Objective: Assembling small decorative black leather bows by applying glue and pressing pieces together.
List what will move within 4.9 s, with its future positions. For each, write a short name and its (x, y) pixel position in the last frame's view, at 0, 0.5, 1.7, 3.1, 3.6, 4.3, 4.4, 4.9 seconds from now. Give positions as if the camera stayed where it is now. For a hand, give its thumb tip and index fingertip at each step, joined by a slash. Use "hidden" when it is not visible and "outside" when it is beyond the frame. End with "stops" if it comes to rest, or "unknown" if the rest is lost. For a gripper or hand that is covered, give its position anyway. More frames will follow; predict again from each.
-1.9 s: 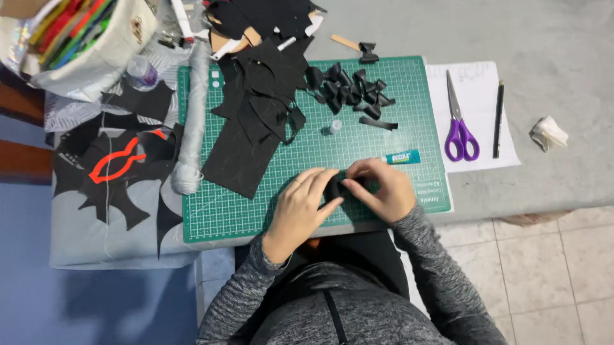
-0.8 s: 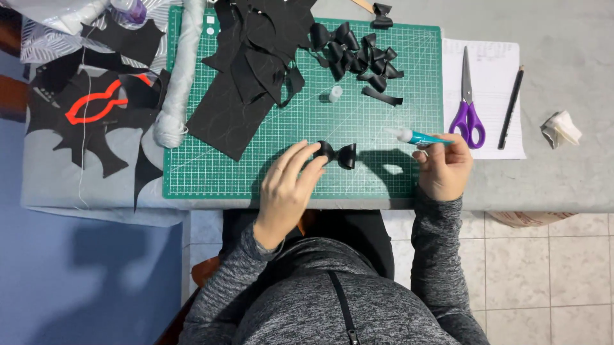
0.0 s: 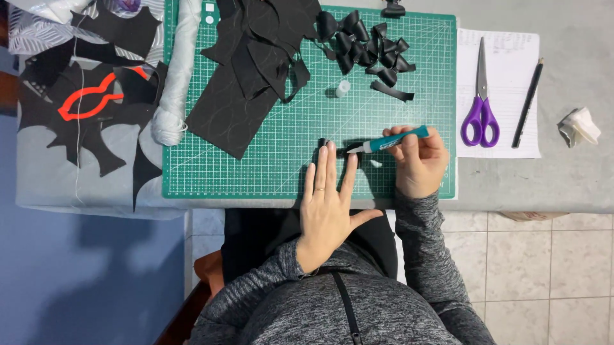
teal glue tube: (389, 142) (381, 146) (376, 151) (377, 155) (377, 156) (379, 156) stops
right hand: (414, 135)/(411, 130) (394, 140)/(395, 142) (383, 147)/(387, 151) (381, 153)/(386, 154) (382, 153)/(387, 155) (385, 153)/(390, 156) (385, 153)/(390, 156) (391, 151)/(395, 155)

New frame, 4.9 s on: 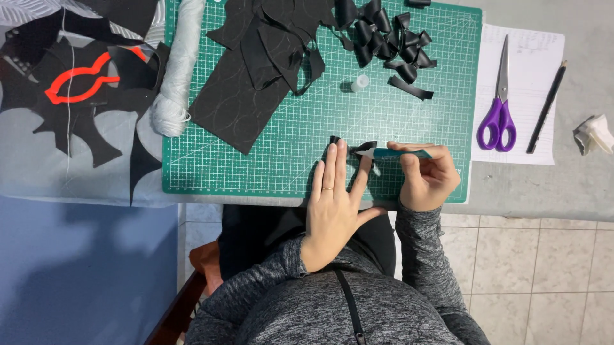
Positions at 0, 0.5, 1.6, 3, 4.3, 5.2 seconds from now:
teal glue tube: (393, 153) (387, 152) (389, 154) (439, 120) stops
small black leather bow: (402, 69) (402, 69) (402, 69) (411, 59) (370, 143) (358, 142)
left hand: (388, 210)/(367, 156) (386, 210)/(368, 157) (387, 207)/(368, 156) (335, 182)/(327, 176) (359, 134)/(352, 139) (344, 140)/(334, 150)
right hand: (404, 151)/(407, 154) (396, 149)/(400, 152) (398, 152)/(402, 155) (423, 56)/(434, 46) (378, 136)/(378, 126) (364, 143)/(375, 130)

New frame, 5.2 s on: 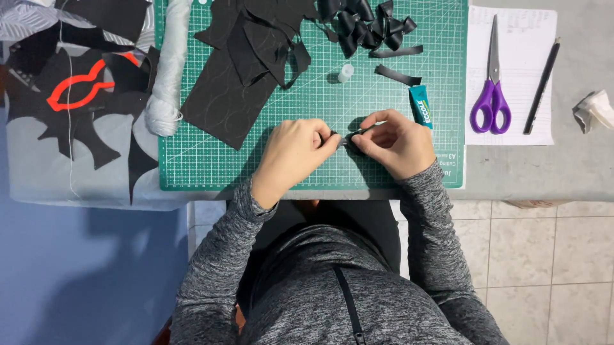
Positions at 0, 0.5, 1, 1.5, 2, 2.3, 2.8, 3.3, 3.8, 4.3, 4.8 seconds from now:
left hand: (334, 137)/(326, 148) (332, 141)/(323, 150) (330, 139)/(321, 151) (331, 140)/(319, 147) (336, 147)/(340, 139) (337, 161)/(342, 134) (335, 165)/(344, 133) stops
right hand: (357, 141)/(367, 129) (356, 141)/(366, 127) (354, 141)/(364, 128) (350, 140)/(358, 129) (357, 147)/(349, 141) (355, 152)/(347, 139) (355, 157)/(349, 137) stops

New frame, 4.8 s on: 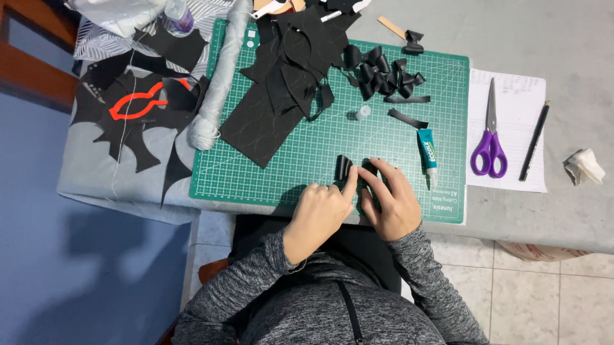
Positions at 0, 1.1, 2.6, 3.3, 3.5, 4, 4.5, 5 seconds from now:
left hand: (343, 196)/(356, 169) (344, 197)/(355, 168) (342, 196)/(354, 169) (342, 201)/(353, 168) (339, 194)/(351, 168) (334, 189)/(355, 167) stops

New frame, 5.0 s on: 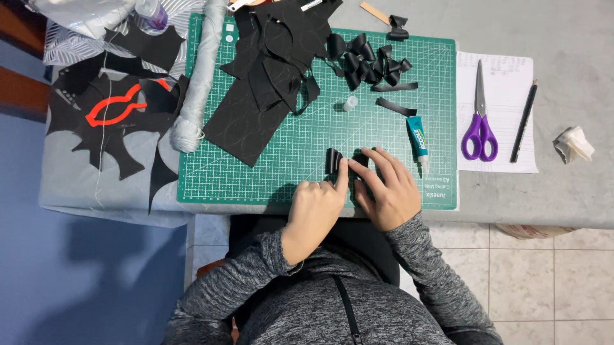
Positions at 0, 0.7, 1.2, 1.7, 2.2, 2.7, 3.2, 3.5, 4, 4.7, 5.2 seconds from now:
black leather bow: (345, 162) (345, 163) (346, 163) (348, 163) (349, 164) (352, 159) (426, 29) outside outside outside hidden
small black leather bow: (346, 160) (346, 162) (346, 162) (348, 162) (349, 163) (351, 159) (424, 30) outside outside hidden hidden
black leather bow: (347, 46) (347, 46) (347, 46) (347, 46) (347, 46) (347, 46) (347, 46) (347, 46) (348, 42) (350, 158) (355, 167)
left hand: (323, 183)/(347, 160) (323, 186)/(346, 162) (325, 183)/(345, 161) (330, 185)/(353, 159) (328, 187)/(351, 160) (348, 177)/(358, 149) (326, 192)/(307, 193) (327, 196)/(310, 196) (333, 192)/(315, 182) (332, 205)/(322, 188) (359, 196)/(351, 171)
right hand: (357, 178)/(349, 159) (354, 178)/(345, 160) (355, 174)/(349, 161) (356, 177)/(364, 150) (360, 182)/(365, 143) (363, 178)/(367, 143) (434, 60)/(462, 7) outside (363, 52)/(358, 33) (357, 166)/(366, 169) (418, 151)/(430, 134)

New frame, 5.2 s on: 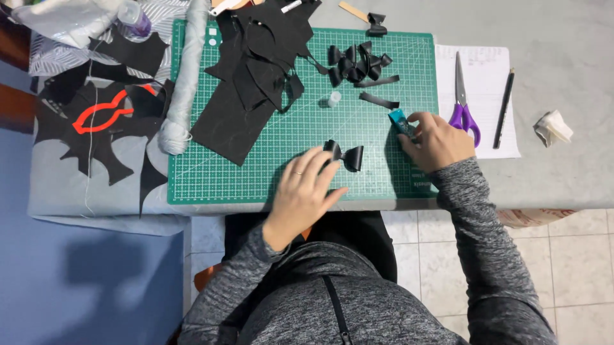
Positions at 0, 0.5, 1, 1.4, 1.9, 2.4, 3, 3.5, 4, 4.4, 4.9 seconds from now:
teal glue tube: (403, 127) (428, 126) (380, 145) (372, 146) (369, 146) stops
left hand: (349, 184)/(339, 160) (377, 209)/(356, 156) (378, 209)/(355, 156) (377, 206)/(356, 156) stops
right hand: (405, 137)/(416, 121) (424, 129)/(443, 111) (403, 134)/(397, 134) (386, 140)/(386, 141) (378, 140)/(379, 143) (375, 143)/(378, 144) (375, 146)/(378, 146) (370, 143)/(374, 142) (374, 146)/(376, 146) stops

